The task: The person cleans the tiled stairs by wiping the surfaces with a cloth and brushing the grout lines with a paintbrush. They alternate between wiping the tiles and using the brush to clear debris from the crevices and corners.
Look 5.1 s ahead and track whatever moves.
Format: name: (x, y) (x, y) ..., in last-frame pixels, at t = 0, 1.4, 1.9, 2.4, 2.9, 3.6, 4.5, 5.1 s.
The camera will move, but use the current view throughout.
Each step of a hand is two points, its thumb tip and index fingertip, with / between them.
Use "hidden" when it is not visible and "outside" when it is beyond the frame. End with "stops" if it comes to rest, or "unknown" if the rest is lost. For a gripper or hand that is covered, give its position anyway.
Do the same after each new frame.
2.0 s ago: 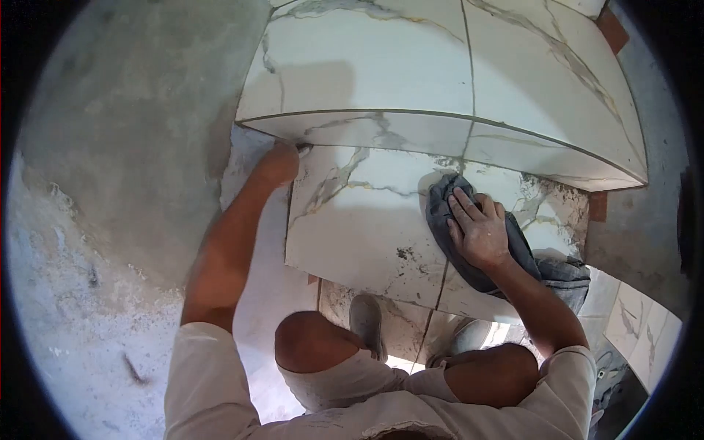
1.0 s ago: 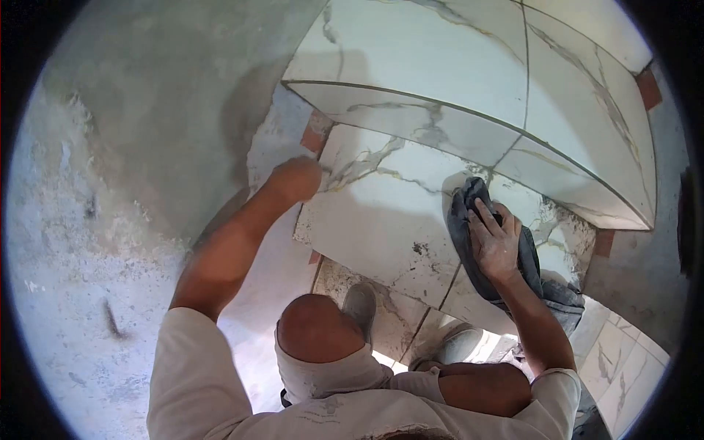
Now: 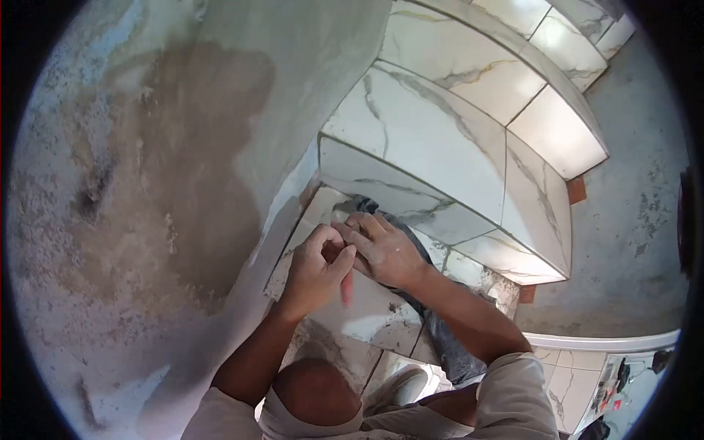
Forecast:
dark gray cloth: (431, 299) (431, 299) (486, 306) (480, 319) (485, 304) (485, 289) (489, 285) (490, 295)
red-handled paintbrush: (345, 264) (387, 137) (357, 199) (527, 228) (530, 128) (543, 142) (574, 177) (582, 168)
left hand: (345, 248)/(338, 245) (313, 327)/(312, 318) (390, 270)/(380, 239) (419, 275)/(408, 235) (433, 285)/(428, 244) stops
right hand: (351, 253)/(342, 225) (384, 141)/(383, 134) (368, 207)/(369, 190) (527, 218)/(528, 227) (534, 120)/(530, 125) (555, 140)/(548, 144) (566, 164)/(565, 171) (584, 157)/(582, 166)

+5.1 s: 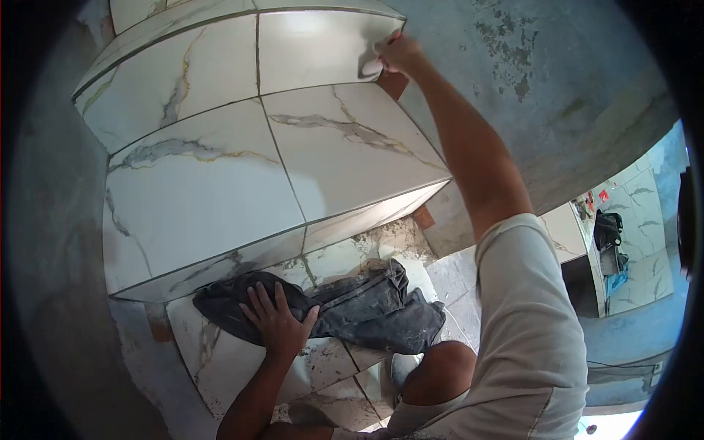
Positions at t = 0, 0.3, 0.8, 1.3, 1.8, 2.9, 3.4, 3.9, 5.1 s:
dark gray cloth: (339, 316) (343, 318) (350, 320) (355, 326) (317, 330) (273, 354) (237, 367) (227, 366) (261, 355)
red-handled paintbrush: (381, 55) (392, 67) (455, 127) (454, 144) (446, 274) (433, 274) (426, 276) (427, 272) (433, 269)
right hand: (373, 43)/(380, 53) (382, 59)/(393, 71) (447, 117)/(455, 128) (455, 142)/(456, 147) (451, 263)/(452, 270) (441, 265)/(439, 274) (434, 266)/(432, 275) (433, 264)/(431, 272) (442, 261)/(438, 267)

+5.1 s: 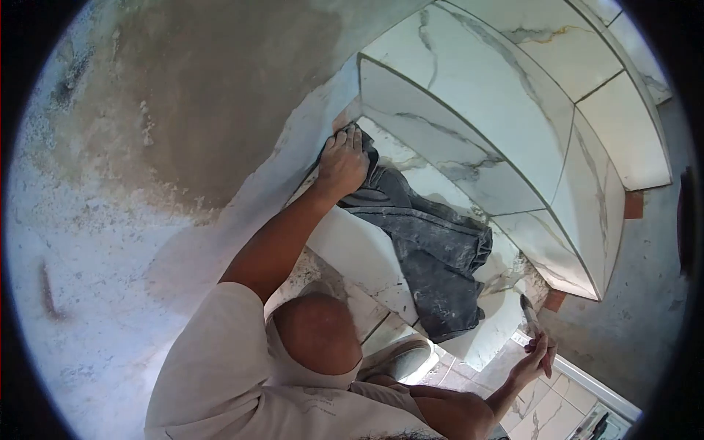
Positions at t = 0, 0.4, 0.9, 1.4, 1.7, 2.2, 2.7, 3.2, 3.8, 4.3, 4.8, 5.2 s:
dark gray cloth: (416, 231) (382, 261) (401, 247) (419, 259) (433, 275) (409, 283) (406, 282) (417, 271) (443, 282) (440, 279) (446, 284) (448, 287)
red-handled paintbrush: (536, 332) (534, 329) (537, 336) (535, 323) (526, 292) (385, 137) (404, 142) (524, 263) (533, 294) (531, 330) stops
left hand: (361, 153)/(355, 129) (292, 235)/(287, 215) (367, 132)/(364, 123) (438, 200)/(439, 174) (437, 250)/(442, 212) (416, 280)/(428, 236) (418, 255)/(424, 229) (400, 229)/(406, 206) (466, 240)/(477, 218) (458, 225)/(476, 205) (467, 230)/(481, 213) (476, 247)/(488, 228)
right hand: (546, 335)/(538, 335) (545, 332)/(538, 331) (548, 340)/(539, 339) (547, 328)/(540, 325) (530, 300)/(527, 291) (377, 128)/(382, 129) (396, 141)/(400, 141) (519, 253)/(519, 251) (539, 295)/(535, 293) (536, 333)/(530, 331) (544, 333)/(538, 329) (543, 336)/(537, 331)

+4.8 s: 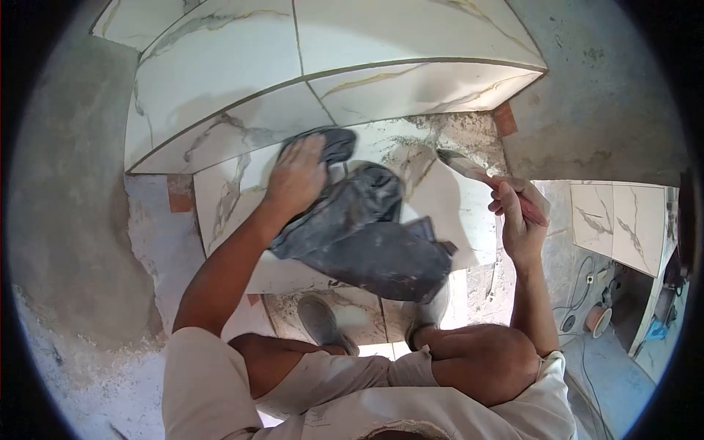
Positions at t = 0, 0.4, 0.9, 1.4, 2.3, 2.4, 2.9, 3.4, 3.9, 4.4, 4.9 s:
dark gray cloth: (357, 225) (359, 227) (342, 234) (349, 228) (374, 277) (366, 257) (389, 237) (394, 212) (376, 252) stops
red-handled paintbrush: (489, 183) (487, 186) (493, 189) (484, 176) (487, 170) (485, 170) (476, 160) (518, 171) (455, 137) (490, 120) (500, 117)
left hand: (324, 164)/(320, 137) (348, 168)/(340, 140) (361, 188)/(349, 153) (361, 170)/(345, 137) (385, 291)/(368, 248) (379, 260)/(354, 226) (423, 178)/(396, 143) (445, 150)/(421, 131) (384, 186)/(375, 166) stops
right hand: (503, 181)/(494, 180) (504, 185)/(494, 184) (512, 189)/(501, 185) (504, 175)/(493, 172) (509, 168)/(498, 166) (508, 169)/(497, 166) (498, 160)/(488, 157) (533, 172)/(523, 166) (446, 142)/(446, 134) (498, 111)/(499, 114) (501, 104)/(506, 114)

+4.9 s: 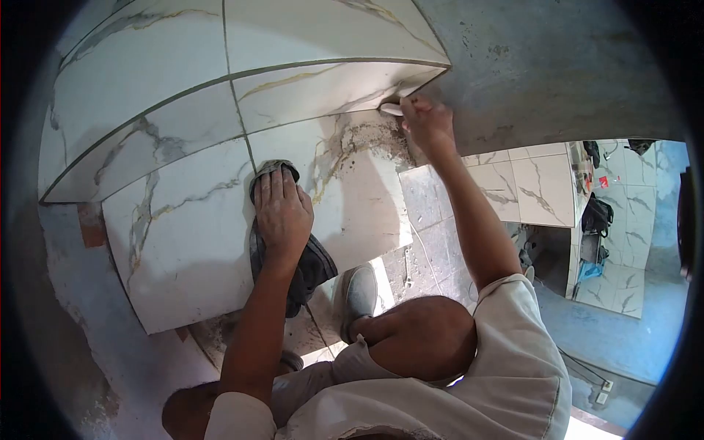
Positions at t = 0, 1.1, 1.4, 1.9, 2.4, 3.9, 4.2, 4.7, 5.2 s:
dark gray cloth: (295, 251) (301, 254) (302, 252) (300, 253) (302, 253) (349, 237) (326, 247) (320, 251) (317, 249)
red-handled paintbrush: (405, 110) (428, 153) (431, 165) (398, 113) (404, 130) (459, 194) (403, 125) (401, 114) (404, 121)
left hand: (296, 185)/(284, 169) (299, 185)/(287, 169) (299, 186)/(287, 168) (300, 186)/(288, 169) (300, 185)/(289, 169) (388, 208)/(397, 185) (356, 216)/(360, 183) (352, 211)/(355, 179) (345, 197)/(340, 164)
right hand: (406, 98)/(410, 106) (432, 147)/(433, 154) (436, 157)/(440, 162) (414, 111)/(414, 114) (422, 133)/(427, 143) (471, 195)/(467, 189) (403, 128)/(410, 128) (400, 107)/(406, 113) (407, 111)/(410, 117)

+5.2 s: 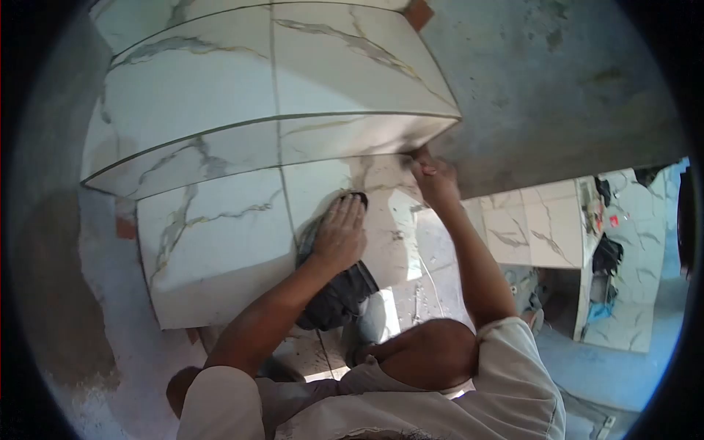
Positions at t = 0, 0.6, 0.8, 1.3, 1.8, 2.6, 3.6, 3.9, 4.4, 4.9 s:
dark gray cloth: (334, 273) (299, 266) (280, 274) (274, 271) (299, 260) (298, 249) (280, 224) (283, 222) (288, 229) (294, 241)
red-handled paintbrush: (419, 166) (412, 189) (394, 191) (372, 203) stops
left hand: (363, 229)/(361, 200) (300, 196)/(291, 169) (248, 196)/(242, 180) (221, 186)/(221, 190) (297, 180)/(296, 180) (277, 174)/(270, 174) (253, 145)/(218, 133) (266, 145)/(203, 145) (264, 141)/(197, 155) (265, 163)/(213, 168)
right hand: (421, 157)/(423, 163) (417, 178)/(412, 188) (405, 183)/(398, 189) (377, 254)/(381, 220) (299, 191)/(298, 183) (295, 169)/(300, 158) (294, 138)/(320, 132) (296, 138)/(320, 134) (288, 128)/(317, 121) (285, 140)/(322, 121)

